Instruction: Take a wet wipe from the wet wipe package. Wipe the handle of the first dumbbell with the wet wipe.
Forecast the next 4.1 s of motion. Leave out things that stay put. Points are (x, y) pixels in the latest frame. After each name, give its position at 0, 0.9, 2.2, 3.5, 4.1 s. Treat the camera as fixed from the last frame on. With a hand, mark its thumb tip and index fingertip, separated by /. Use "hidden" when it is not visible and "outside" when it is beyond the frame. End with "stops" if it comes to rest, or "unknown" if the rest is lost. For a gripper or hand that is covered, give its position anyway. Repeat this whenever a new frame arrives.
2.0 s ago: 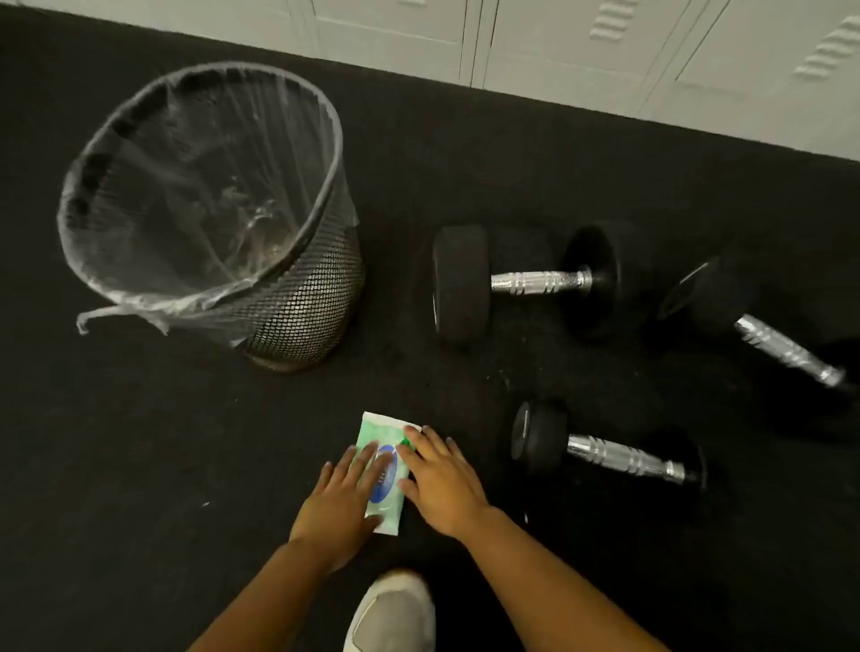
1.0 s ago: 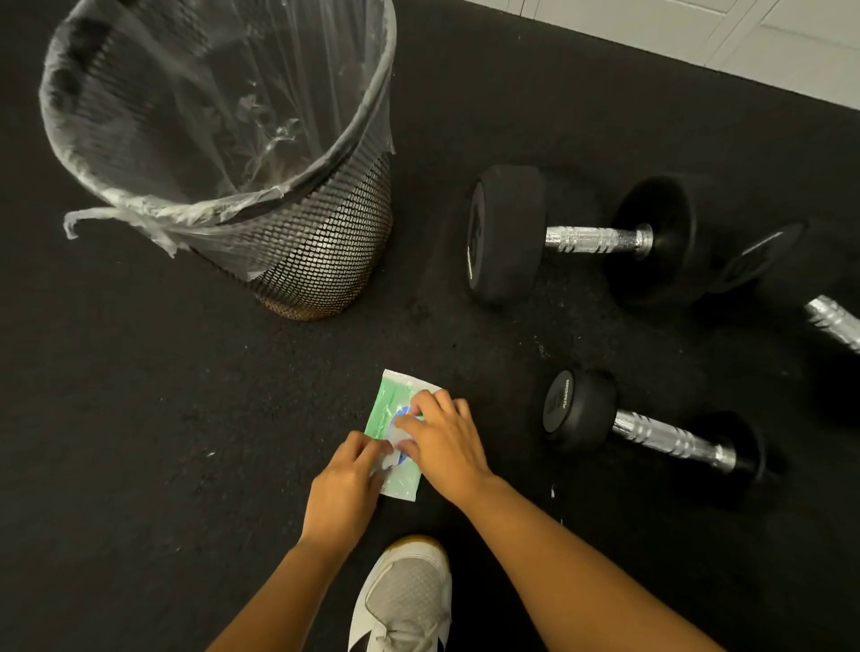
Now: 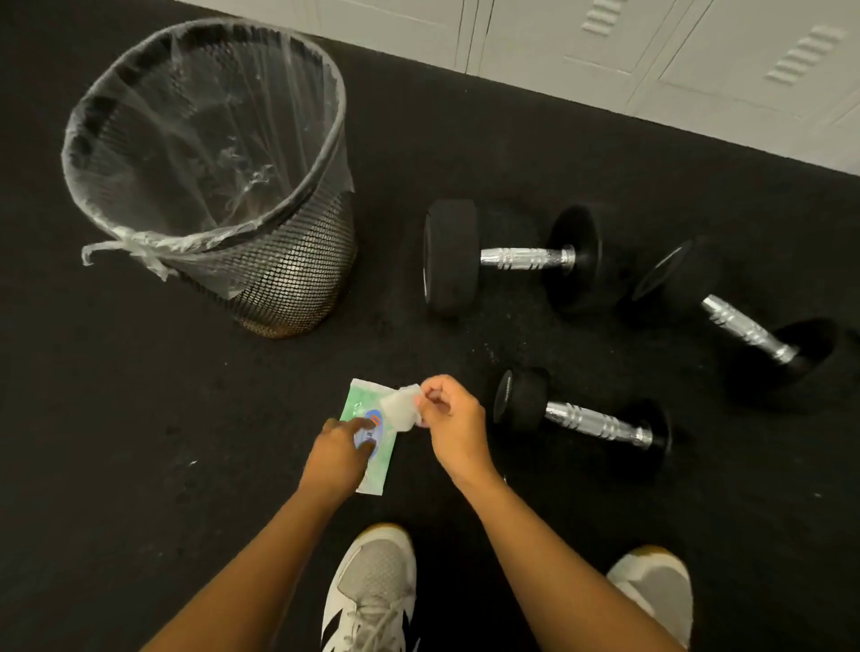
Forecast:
white wet wipe: (400, 407) (500, 222) (481, 251) (487, 254) (481, 262)
green wet wipe package: (370, 436) (373, 412) stops
left hand: (368, 439)/(371, 419) (480, 244)/(476, 206) (487, 271)/(484, 207) (493, 263)/(486, 196) (493, 261)/(486, 197)
right hand: (419, 398)/(417, 390) (506, 224)/(500, 221) (489, 251)/(480, 255) (494, 247)/(483, 254) (490, 268)/(482, 247)

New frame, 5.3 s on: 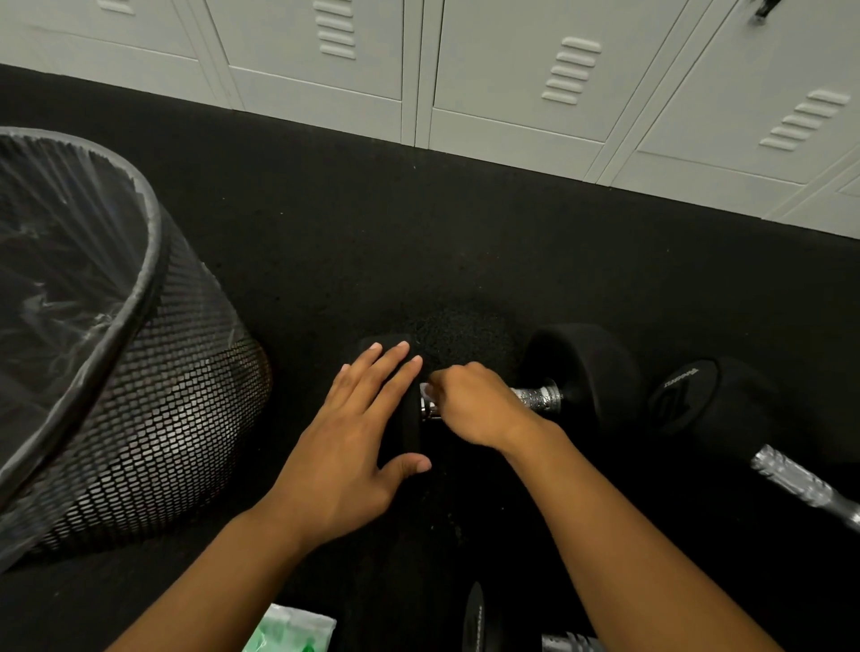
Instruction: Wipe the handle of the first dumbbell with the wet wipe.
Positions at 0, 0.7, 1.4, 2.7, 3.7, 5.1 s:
white wet wipe: (430, 395) (433, 411) (453, 405) (510, 399) (510, 394) (494, 398)
left hand: (434, 458)/(422, 349) (435, 462)/(421, 352) (437, 465)/(421, 355) (487, 396)/(506, 342) (494, 391)/(500, 378) (488, 384)/(496, 375)
right hand: (423, 382)/(435, 401) (444, 419)/(427, 398) (469, 412)/(449, 398) (580, 382)/(594, 332) stops

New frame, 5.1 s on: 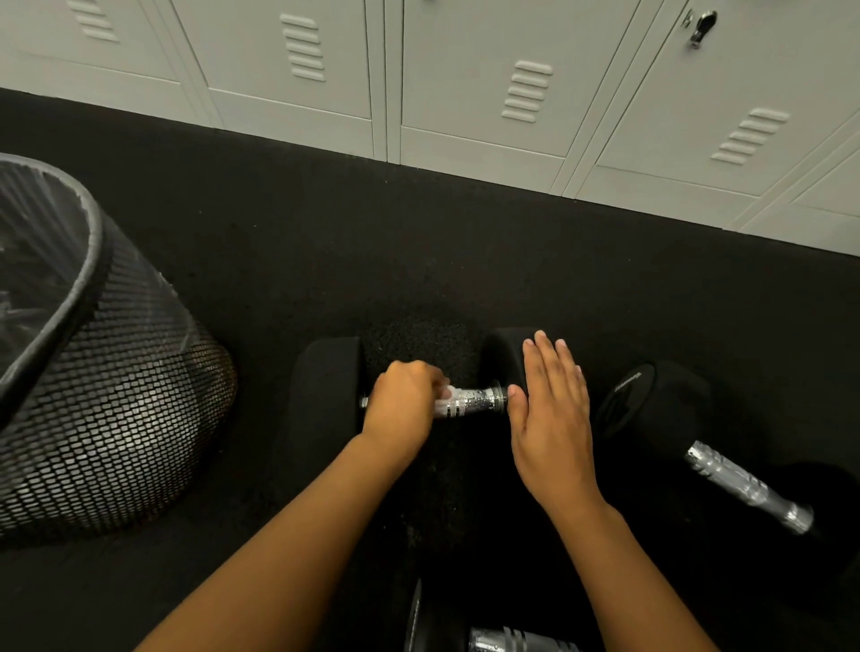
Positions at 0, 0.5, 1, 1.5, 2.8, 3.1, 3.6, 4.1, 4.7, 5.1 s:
white wet wipe: (443, 401) (456, 397) (464, 404) (447, 402) (453, 408) (441, 401) (422, 404) (404, 411) (382, 420) (428, 401)
left hand: (436, 388)/(446, 379) (451, 396)/(464, 383) (451, 421)/(464, 392) (426, 451)/(445, 407) (435, 418)/(465, 364) (441, 414)/(446, 348) (379, 437)/(358, 372) (371, 462)/(358, 369) stops
right hand: (516, 381)/(530, 340) (518, 387)/(531, 343) (518, 387)/(531, 345) (517, 386)/(531, 343) (509, 386)/(524, 342) (449, 387)/(458, 350) (435, 415)/(429, 383) (410, 420)/(401, 403) (391, 425)/(381, 402) (444, 402)/(429, 396)

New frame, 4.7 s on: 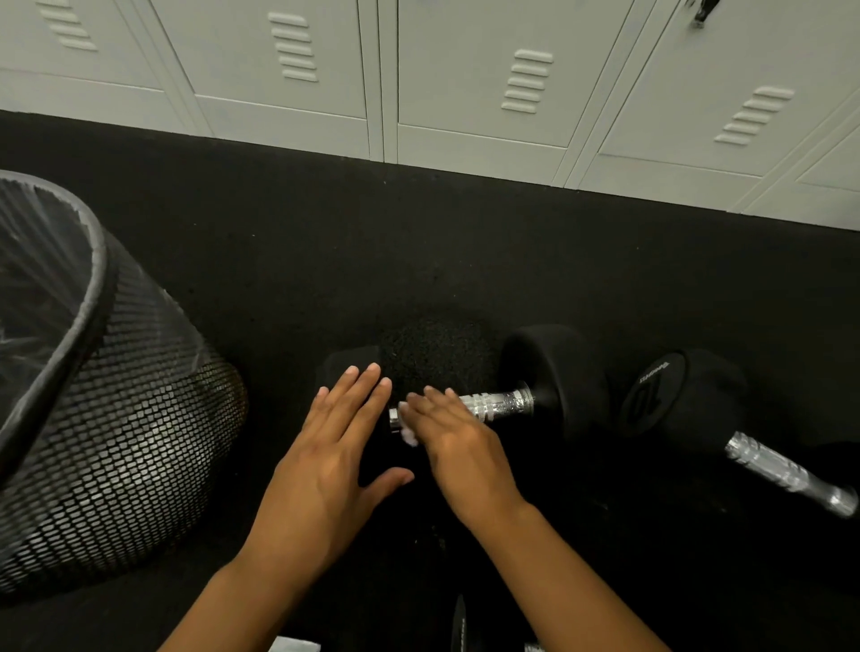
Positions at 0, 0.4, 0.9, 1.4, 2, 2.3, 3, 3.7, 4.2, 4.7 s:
white wet wipe: (408, 430) (454, 406) (459, 410) (461, 403) (484, 408) (501, 409) (512, 398) (516, 396) (523, 399) (511, 405)
left hand: (408, 476)/(386, 377) (410, 481)/(389, 380) (408, 479)/(388, 377) (408, 482)/(388, 381) (471, 425)/(476, 409) (484, 421)/(499, 375) (511, 386)/(507, 401) (523, 399)/(515, 392) (527, 401)/(521, 395) (499, 421)/(506, 399)
right hand: (420, 435)/(405, 411) (471, 407)/(454, 402) (480, 426)/(463, 399) (471, 422)/(461, 392) (492, 413)/(489, 399) (562, 383)/(567, 345) (563, 395)/(575, 352) stops

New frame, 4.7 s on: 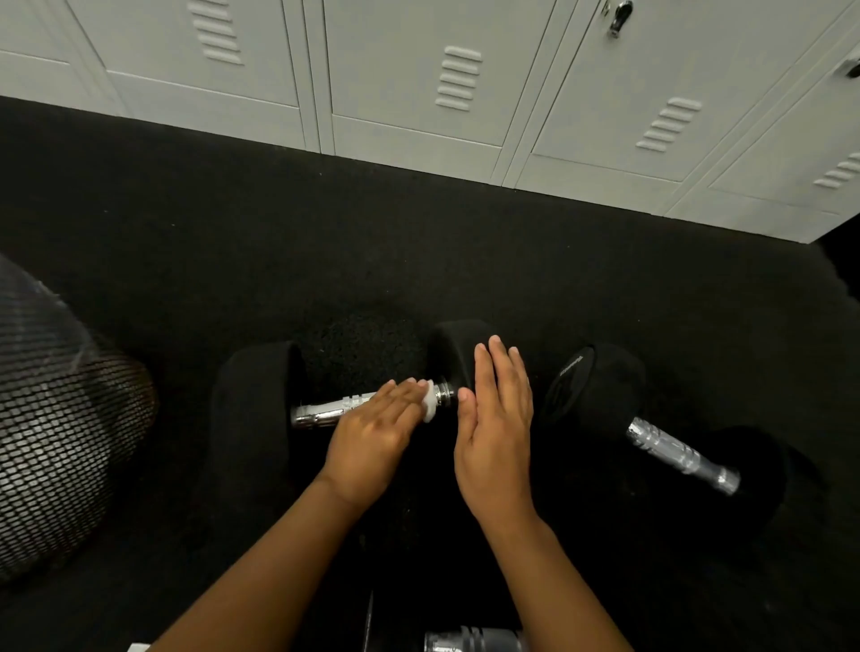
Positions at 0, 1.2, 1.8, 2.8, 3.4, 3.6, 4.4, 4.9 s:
white wet wipe: (429, 399) (437, 398) (436, 384) (441, 396) (432, 402) (408, 405) (410, 402) (402, 421)
left hand: (415, 415)/(425, 394) (428, 407)/(435, 383) (434, 372)/(426, 377) (430, 409)/(435, 394) (424, 416)/(432, 396) (386, 424)/(402, 392) (396, 416)/(408, 385) (391, 455)/(400, 397)
right hand: (468, 385)/(482, 341) (471, 385)/(484, 345) (471, 388)/(485, 347) (468, 384)/(483, 342) (469, 390)/(484, 348) (469, 385)/(482, 345) (468, 384)/(482, 344) (436, 417)/(446, 373)

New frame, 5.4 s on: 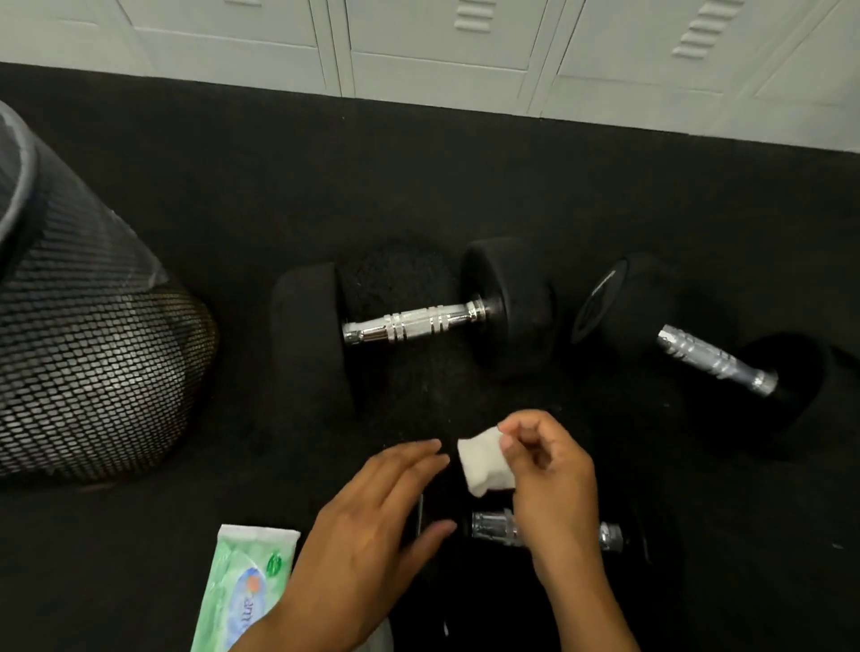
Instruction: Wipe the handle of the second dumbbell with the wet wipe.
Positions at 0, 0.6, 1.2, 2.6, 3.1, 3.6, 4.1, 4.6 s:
white wet wipe: (485, 461) (475, 528) (481, 528) (480, 533) (488, 524) (483, 532) (474, 523) (490, 529)
left hand: (459, 524)/(456, 453) (454, 623)/(461, 503) (471, 592)/(480, 487) (433, 639)/(456, 511) (462, 585)/(477, 479) (459, 589)/(476, 478) (459, 584)/(475, 474) (468, 589)/(482, 482)
right hand: (503, 436)/(496, 432) (477, 515)/(467, 511) (477, 530)/(469, 497) (482, 530)/(477, 535) (488, 516)/(486, 528) (497, 543)/(493, 517) (481, 537)/(480, 513) (501, 536)/(490, 519)

